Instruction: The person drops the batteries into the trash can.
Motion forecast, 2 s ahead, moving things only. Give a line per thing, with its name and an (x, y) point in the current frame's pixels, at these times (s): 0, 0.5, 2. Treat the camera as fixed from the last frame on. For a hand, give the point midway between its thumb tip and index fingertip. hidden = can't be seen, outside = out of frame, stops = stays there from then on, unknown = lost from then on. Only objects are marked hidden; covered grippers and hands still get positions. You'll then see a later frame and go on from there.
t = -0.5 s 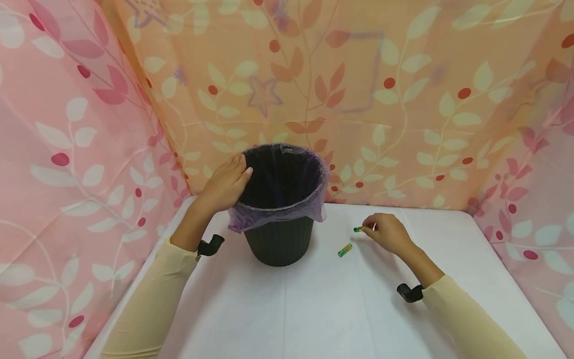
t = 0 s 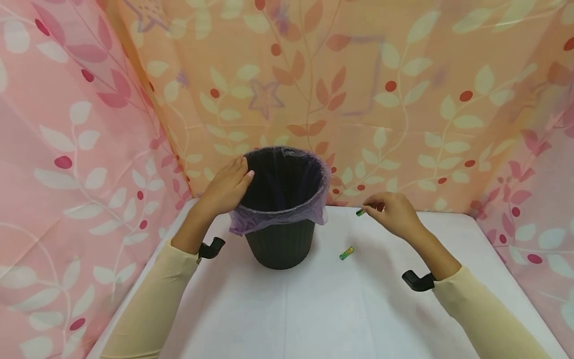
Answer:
green and gold battery: (362, 211) (352, 179) hidden
right hand: (364, 209) (356, 176) (303, 170)

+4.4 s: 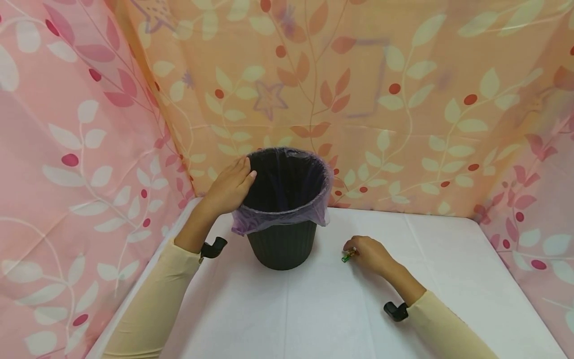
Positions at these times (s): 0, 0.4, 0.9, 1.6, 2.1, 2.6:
green and gold battery: (348, 256) (349, 253) (355, 231) (354, 205) (346, 183) (323, 184)
right hand: (349, 255) (352, 256) (357, 235) (356, 203) (350, 180) (321, 177)

